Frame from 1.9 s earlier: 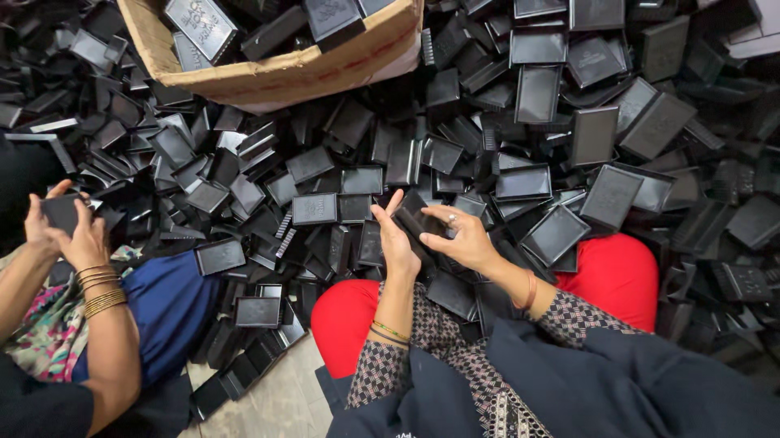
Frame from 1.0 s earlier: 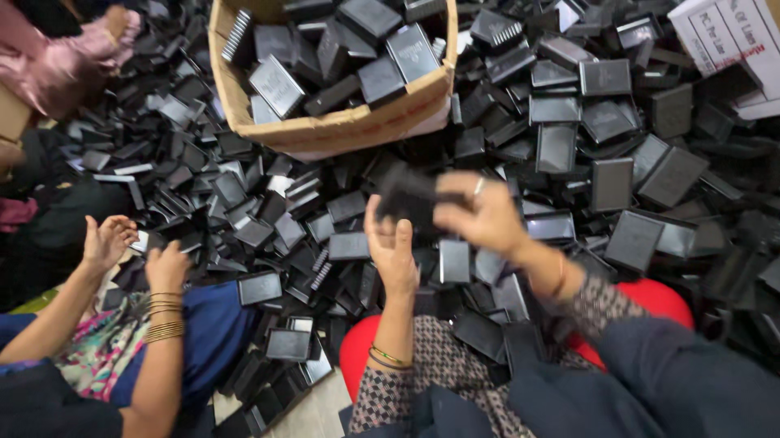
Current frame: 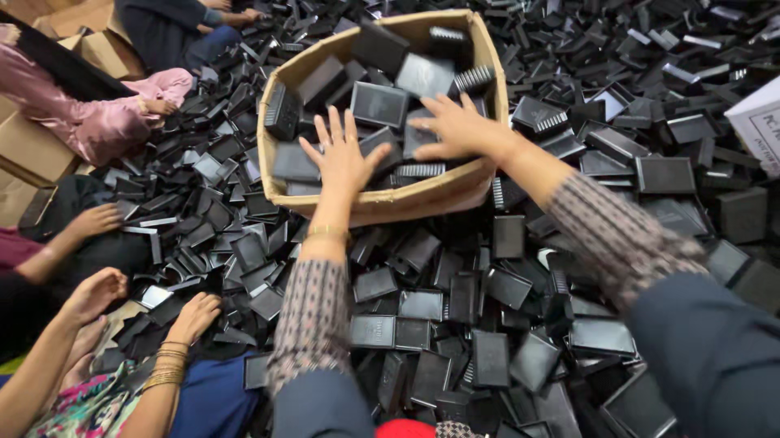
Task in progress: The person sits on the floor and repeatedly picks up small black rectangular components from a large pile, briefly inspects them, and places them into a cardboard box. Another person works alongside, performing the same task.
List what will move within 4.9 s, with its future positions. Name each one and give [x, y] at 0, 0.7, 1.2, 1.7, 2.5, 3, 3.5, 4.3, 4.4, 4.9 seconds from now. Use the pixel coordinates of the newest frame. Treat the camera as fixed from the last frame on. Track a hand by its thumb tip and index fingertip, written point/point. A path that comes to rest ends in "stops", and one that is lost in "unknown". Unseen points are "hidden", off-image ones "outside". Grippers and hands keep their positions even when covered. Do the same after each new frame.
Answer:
open cardboard box: [380, 116] [385, 145] [362, 150] [247, 163] [277, 243] stops
left hand: [387, 147]/[345, 111] [382, 216]/[358, 195] [335, 194]/[305, 171] [225, 235]/[200, 216] outside [370, 367]/[388, 372] [382, 356]/[385, 354] [424, 356]/[431, 336] [426, 305]/[432, 294] [354, 359]/[347, 343]
right hand: [418, 162]/[411, 126] [455, 187]/[465, 168] [442, 228]/[462, 168] [351, 228]/[354, 183] [519, 276]/[503, 242] [373, 381]/[368, 376] [429, 240]/[425, 226] [445, 350]/[417, 334] [446, 312]/[418, 301] [572, 261]/[579, 228]

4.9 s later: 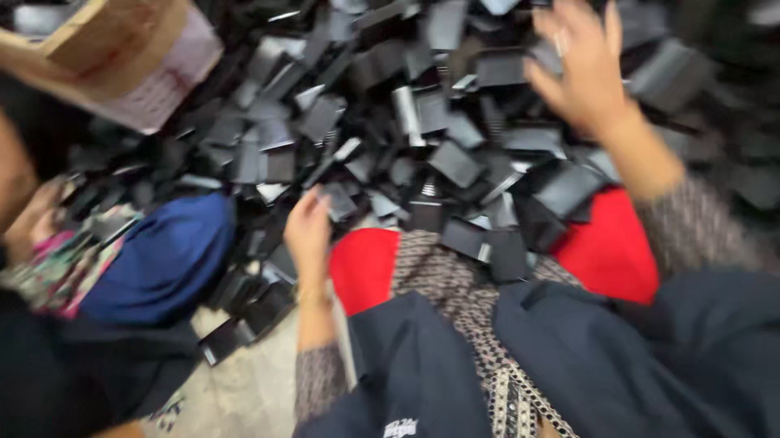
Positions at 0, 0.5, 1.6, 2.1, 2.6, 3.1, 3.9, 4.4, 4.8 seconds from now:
handful of black plastic parts: [247, 326] [247, 326] [247, 326] [247, 326] [280, 274] [247, 99] hidden hidden hidden
left hand: [324, 200]/[315, 188] [401, 260]/[385, 238] [477, 247]/[461, 231] [187, 324]/[200, 351] [252, 254]/[256, 259] [253, 81]/[212, 94] [263, 268]/[271, 266] [299, 64]/[297, 54] [317, 285]/[344, 297]
right hand: [528, 81]/[539, 42] [560, 258]/[590, 222] [531, 118]/[536, 93] [330, 303]/[318, 294] [318, 315]/[316, 308] [286, 133]/[263, 126] [333, 307]/[327, 311] [373, 96]/[370, 85] [341, 254]/[340, 249]

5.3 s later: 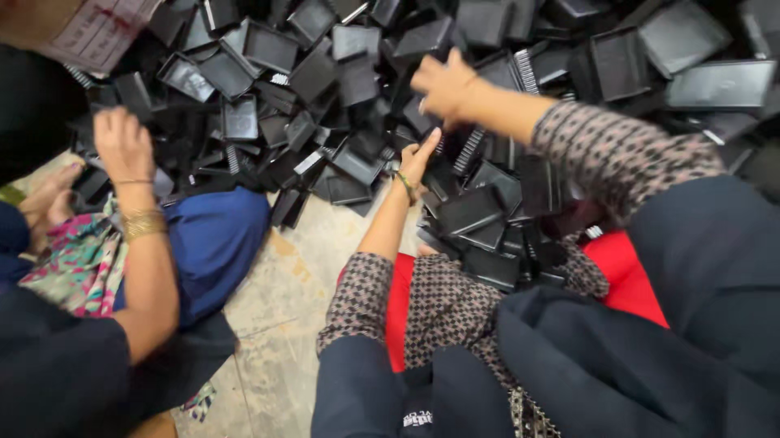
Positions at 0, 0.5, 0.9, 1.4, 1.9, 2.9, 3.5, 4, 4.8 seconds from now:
left hand: [434, 131]/[418, 143] [432, 162]/[405, 138] [404, 201]/[394, 187] [500, 267]/[511, 250] [489, 260]/[485, 235] [487, 245]/[466, 211] [398, 275]/[392, 274] [427, 237]/[412, 228] [389, 234]/[400, 223]
right hand: [453, 128]/[431, 113] [638, 156]/[650, 143] [633, 242]/[642, 229] [588, 278]/[610, 258] [671, 241]/[738, 205] [610, 190]/[645, 155] [577, 270]/[590, 258] [521, 201]/[530, 195] [472, 203]/[460, 162]

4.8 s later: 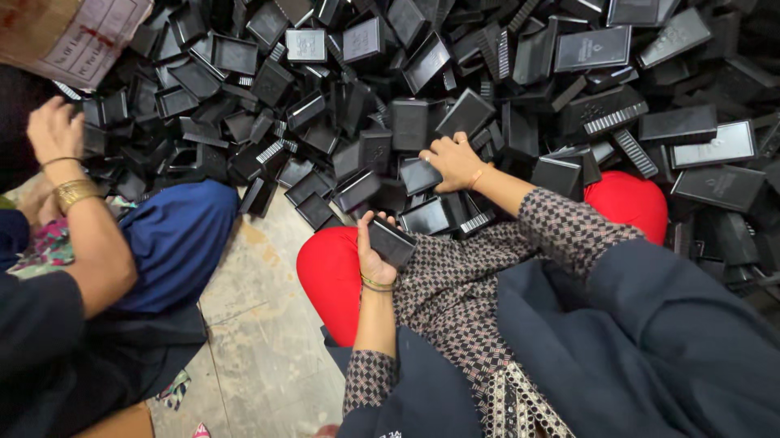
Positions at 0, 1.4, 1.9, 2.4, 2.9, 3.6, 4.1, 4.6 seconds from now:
black plastic case: [390, 242] [442, 245] [437, 280] [444, 272] stops
black plastic case: hidden hidden hidden hidden [419, 212] [418, 240] [417, 247] [434, 277]
left hand: [359, 225]/[370, 215] [436, 231]/[416, 204] [419, 265]/[415, 260] [417, 226]/[390, 201] [397, 223]/[404, 217] [358, 206]/[395, 193] [359, 217]/[399, 206] [426, 260]/[402, 254]
right hand: [437, 193]/[423, 155] [453, 256]/[450, 219] [453, 255]/[452, 247] [422, 247]/[420, 243] [439, 211]/[432, 187] [428, 256]/[424, 227] [431, 291]/[430, 241] [438, 225]/[442, 219]

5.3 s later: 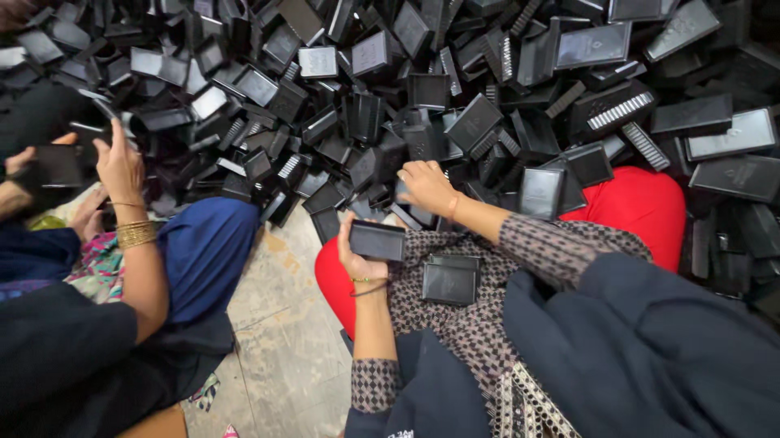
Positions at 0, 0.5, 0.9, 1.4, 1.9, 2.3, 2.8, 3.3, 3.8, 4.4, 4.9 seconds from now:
open cardboard box: [65, 72] [65, 72] [65, 72] [65, 72] [65, 72] [65, 72] [65, 72] [65, 72] outside outside outside
black plastic case: [377, 240] [422, 226] [425, 226] [434, 229] [444, 279] [432, 143] hidden hidden hidden hidden hidden
left hand: [345, 227]/[352, 211] [401, 211]/[413, 206] [371, 209]/[406, 187] [439, 220]/[422, 190] [434, 283]/[423, 274] [370, 245]/[370, 244] [374, 246]/[377, 249] [315, 111]/[286, 99] [320, 37]/[272, 2] outside [357, 37]/[331, 8]
right hand: [395, 201]/[397, 175] [438, 235]/[435, 211] [448, 247]/[442, 216] [453, 239]/[442, 214] [456, 305]/[437, 260] [432, 197]/[429, 155] [240, 100]/[216, 19] [497, 207]/[496, 186] [479, 181]/[479, 170] [491, 151]/[492, 141] [476, 26]/[467, 8]

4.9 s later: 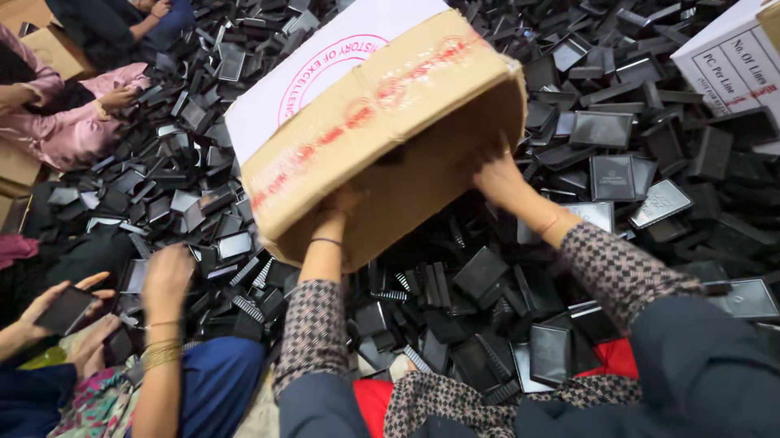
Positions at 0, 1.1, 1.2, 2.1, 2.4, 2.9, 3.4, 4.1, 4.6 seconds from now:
open cardboard box: [378, 140] [298, 68] [297, 60] [425, 33] [417, 45] [434, 58] [394, 84] [372, 102] [372, 145]
left hand: [371, 182]/[351, 159] [246, 145]/[225, 151] [259, 138]/[235, 137] [371, 68]/[343, 15] [347, 63]/[346, 40] [431, 149]/[406, 82] [348, 127]/[331, 88] [341, 169]/[326, 138] [500, 377]/[456, 324]
right hand: [475, 177]/[467, 163] [534, 78]/[541, 88] [546, 76]/[554, 82] [439, 185]/[436, 167] [395, 242]/[390, 208] [561, 124]/[571, 123] [486, 175]/[502, 160] [439, 255]/[423, 212] [478, 270]/[480, 249]

